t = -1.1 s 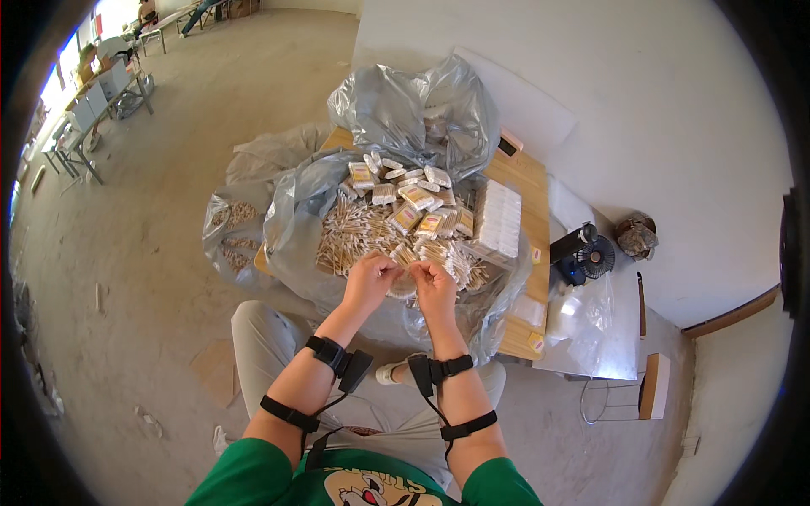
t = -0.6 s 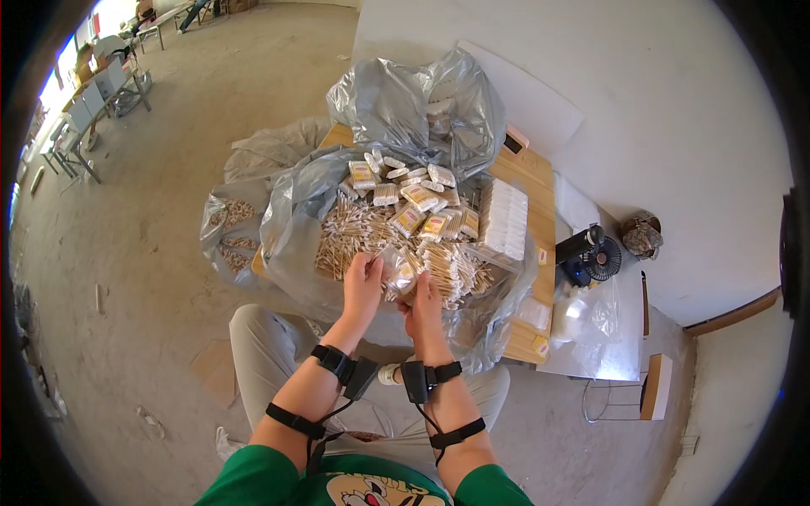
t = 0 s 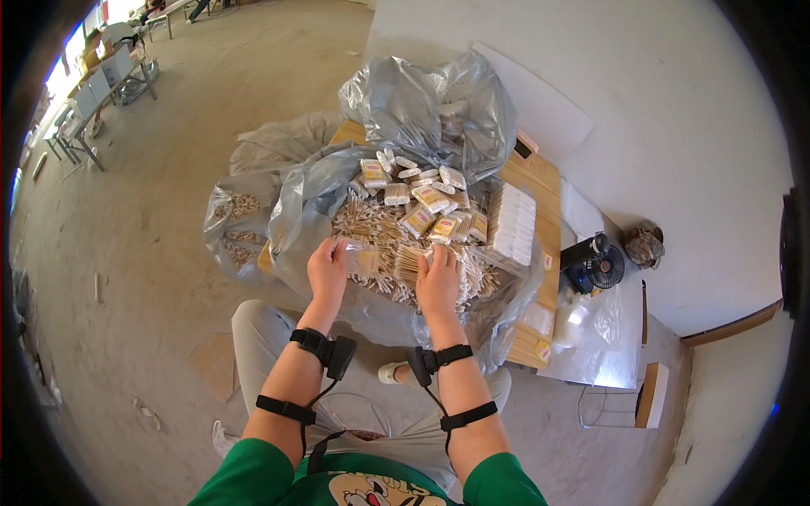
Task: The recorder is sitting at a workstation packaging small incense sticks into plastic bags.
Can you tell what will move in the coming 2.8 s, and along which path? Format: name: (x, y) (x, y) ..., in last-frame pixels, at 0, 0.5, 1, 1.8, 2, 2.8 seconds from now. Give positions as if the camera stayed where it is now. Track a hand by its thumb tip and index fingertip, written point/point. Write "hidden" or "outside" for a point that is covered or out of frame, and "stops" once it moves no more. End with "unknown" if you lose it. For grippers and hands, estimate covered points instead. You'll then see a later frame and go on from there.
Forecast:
small clear plastic bag: (362, 259) (346, 261) (329, 261) (475, 338) (466, 337) (534, 318)
small yellow paper label: (368, 261) (359, 264) (429, 292) (553, 354) stops
left hand: (345, 242)/(338, 255) (336, 251)/(331, 255) (302, 251)/(309, 252) (457, 309)/(458, 320) (456, 318)/(448, 324) (384, 270)/(380, 268)
right hand: (425, 255)/(433, 254) (364, 264)/(366, 245) (433, 290)/(433, 286) (511, 337)/(513, 333) (478, 346)/(482, 339) (520, 310)/(535, 296)

